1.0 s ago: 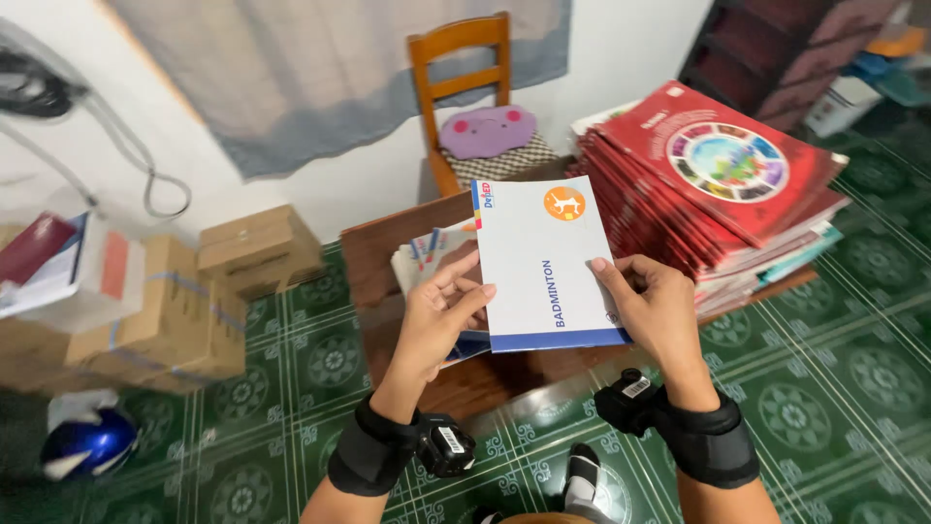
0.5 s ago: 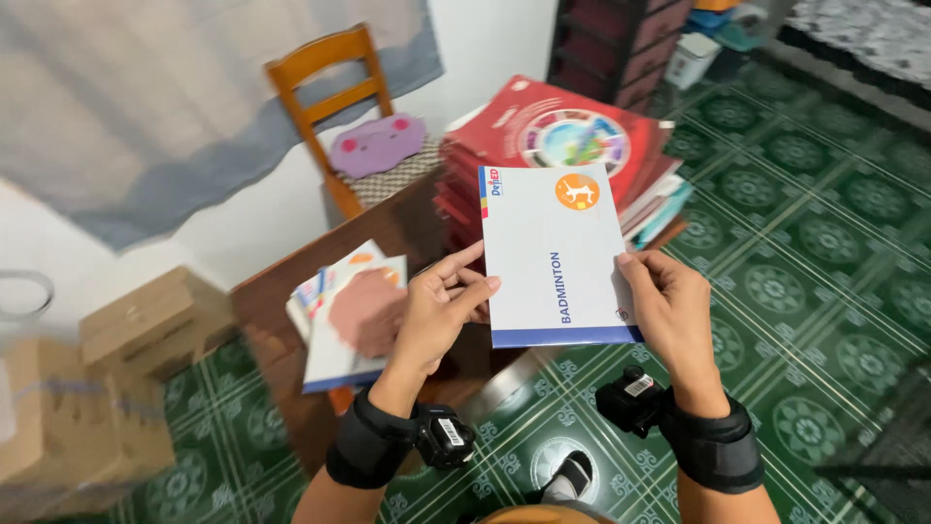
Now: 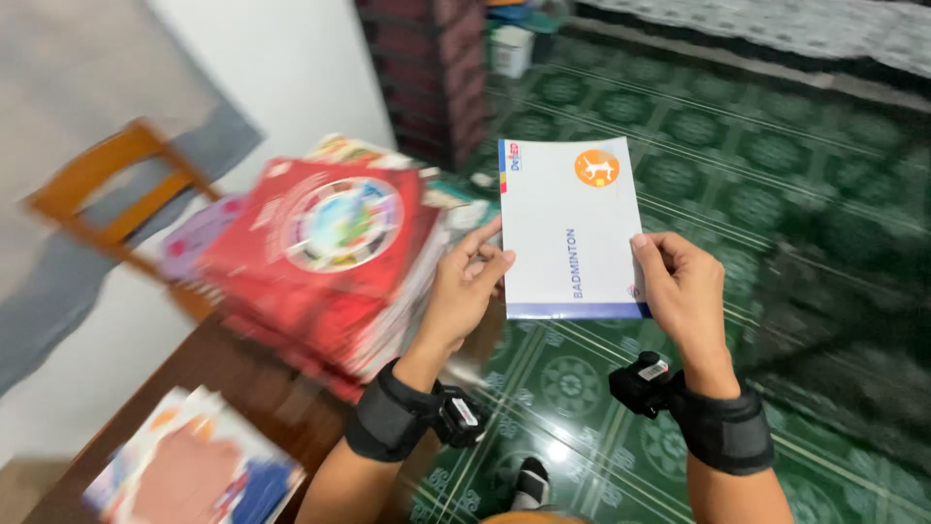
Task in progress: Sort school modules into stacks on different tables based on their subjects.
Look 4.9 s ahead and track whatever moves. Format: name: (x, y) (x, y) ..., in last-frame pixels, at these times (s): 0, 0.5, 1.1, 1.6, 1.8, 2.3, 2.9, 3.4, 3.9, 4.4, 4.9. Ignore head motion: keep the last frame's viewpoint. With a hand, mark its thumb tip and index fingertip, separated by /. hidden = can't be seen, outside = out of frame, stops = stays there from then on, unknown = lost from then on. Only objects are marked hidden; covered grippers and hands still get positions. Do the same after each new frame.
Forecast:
white and blue Badminton booklet: (572, 229) (733, 180) (786, 66) (840, 11) outside outside outside outside outside outside outside
left hand: (512, 261)/(506, 222) (677, 187)/(677, 158) (735, 68)/(737, 53) (793, 8)/outside outside outside outside outside outside outside outside
right hand: (640, 239)/(637, 245) (796, 197)/(797, 211) (835, 67)/(840, 89) (887, 3)/(889, 24) outside outside outside outside outside outside outside

